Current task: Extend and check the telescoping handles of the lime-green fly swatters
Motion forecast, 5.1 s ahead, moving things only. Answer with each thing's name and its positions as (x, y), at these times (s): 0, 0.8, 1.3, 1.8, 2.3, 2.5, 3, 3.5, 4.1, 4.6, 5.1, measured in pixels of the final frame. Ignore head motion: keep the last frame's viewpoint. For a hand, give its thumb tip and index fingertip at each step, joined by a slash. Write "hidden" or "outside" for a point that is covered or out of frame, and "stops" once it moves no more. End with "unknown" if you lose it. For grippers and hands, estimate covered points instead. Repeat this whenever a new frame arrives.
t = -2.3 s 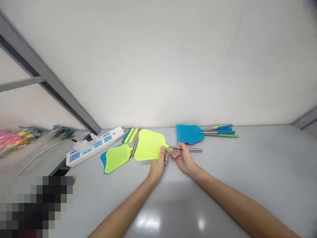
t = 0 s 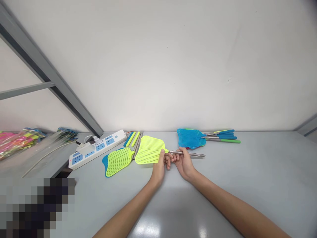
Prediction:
lime-green fly swatter with metal shaft: (155, 150) (155, 150) (156, 150) (157, 149) (156, 150) (156, 150) (159, 146) stops
lime-green handle grip: (136, 139) (136, 139) (136, 139) (136, 139) (136, 139) (136, 139) (136, 139) (137, 137) (133, 137) (144, 134) (171, 144)
left hand: (164, 150)/(174, 158) (164, 150)/(172, 160) (165, 149)/(173, 160) (166, 151)/(173, 167) (166, 150)/(173, 162) (166, 150)/(173, 162) (172, 160)/(169, 152) (136, 145)/(138, 148) (132, 142)/(131, 143) (141, 144)/(139, 142) (163, 155)/(163, 153)

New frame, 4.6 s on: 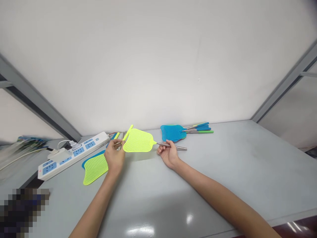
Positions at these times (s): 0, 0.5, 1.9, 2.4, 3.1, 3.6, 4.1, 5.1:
lime-green fly swatter with metal shaft: (144, 141) (143, 142) (133, 153) (136, 155) (133, 152) (123, 155) (122, 154) (120, 153)
lime-green handle grip: (128, 133) (154, 140) hidden (166, 148) (164, 150) (174, 142) (179, 140) (171, 139)
left hand: (125, 143)/(123, 141) (148, 151)/(147, 149) unknown
right hand: (167, 140)/(167, 148) (166, 140)/(166, 148) (158, 146)/(155, 155) (161, 146)/(158, 149) (163, 146)/(159, 151) (180, 141)/(174, 138) (180, 139)/(176, 137) (175, 138)/(175, 138)

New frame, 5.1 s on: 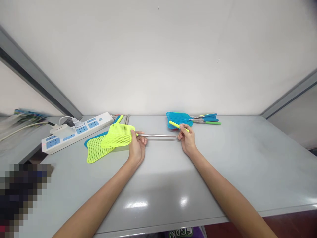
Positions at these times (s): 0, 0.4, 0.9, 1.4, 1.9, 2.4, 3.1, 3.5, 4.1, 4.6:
lime-green fly swatter with metal shaft: (124, 135) (124, 135) (123, 138) (124, 138) (124, 138) (125, 137) (126, 136) (129, 136) (131, 137) (122, 140)
lime-green handle grip: (178, 126) (184, 129) (182, 130) (184, 129) (183, 129) (182, 129) (182, 129) (183, 129) (178, 130) (173, 133)
right hand: (182, 126)/(182, 125) (193, 123)/(188, 128) (191, 124)/(187, 128) (195, 124)/(189, 128) (195, 123)/(187, 127) (194, 124)/(187, 127) (193, 123)/(186, 127) (193, 124)/(190, 123) (187, 124)/(184, 129) (181, 126)/(179, 134)

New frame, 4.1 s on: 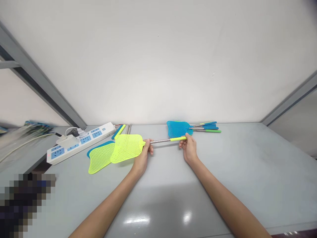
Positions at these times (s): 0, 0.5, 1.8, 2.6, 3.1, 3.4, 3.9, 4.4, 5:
lime-green fly swatter with metal shaft: (133, 147) (124, 150) (140, 182) (135, 174) (148, 209) (177, 228) (175, 233) (160, 233) (152, 236)
lime-green handle grip: (178, 139) (173, 142) (186, 148) (182, 147) (180, 150) (177, 159) (175, 166) (172, 168) (172, 169)
left hand: (149, 141)/(154, 141) (137, 141)/(150, 148) unknown
right hand: (187, 133)/(185, 138) (181, 135)/(180, 143) (194, 135)/(191, 144) (191, 135)/(189, 145) (182, 134)/(181, 145) (173, 139)/(172, 149) (171, 144)/(178, 151) (173, 146)/(179, 154) (172, 149)/(179, 159)

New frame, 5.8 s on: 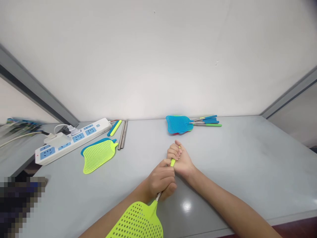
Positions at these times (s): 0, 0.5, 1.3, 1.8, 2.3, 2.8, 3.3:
lime-green fly swatter with metal shaft: (142, 221) (152, 217) (147, 227) (144, 235) (138, 227) (132, 224) (124, 206)
lime-green handle grip: (173, 161) (177, 159) (173, 167) (172, 171) (172, 170) (172, 170) (174, 161)
left hand: (175, 186)/(171, 190) (183, 190)/(172, 199) (178, 208)/(163, 211) (174, 217)/(162, 208) (172, 211)/(160, 203) (171, 205)/(159, 206) (160, 174)/(160, 185)
right hand: (175, 142)/(181, 152) (177, 140)/(184, 149) (173, 146)/(181, 155) (174, 149)/(181, 158) (175, 148)/(182, 158) (176, 150)/(181, 160) (178, 150)/(183, 157)

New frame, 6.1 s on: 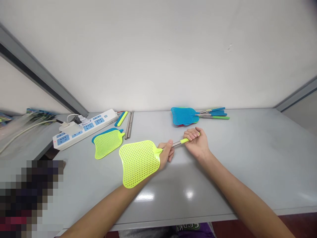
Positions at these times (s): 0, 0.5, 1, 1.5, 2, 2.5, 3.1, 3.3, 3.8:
lime-green fly swatter with metal shaft: (146, 159) (145, 157) (148, 140) (149, 133) (144, 142) (148, 135) stops
lime-green handle grip: (186, 140) (192, 133) (196, 135) (200, 137) (191, 138) (194, 141) stops
left hand: (172, 140)/(168, 157) (169, 137)/(169, 153) (168, 137)/(170, 149) (160, 132)/(164, 138) (165, 135)/(165, 145) (165, 134)/(168, 138) (162, 134)/(164, 139) (165, 135)/(166, 139) (165, 134)/(167, 141)
right hand: (195, 127)/(199, 136) (175, 133)/(174, 141) (179, 132)/(176, 135) (180, 130)/(176, 132) (170, 137)/(170, 141) (173, 134)/(168, 135) (171, 136)/(167, 135) (171, 136)/(169, 137) (171, 136)/(169, 139)

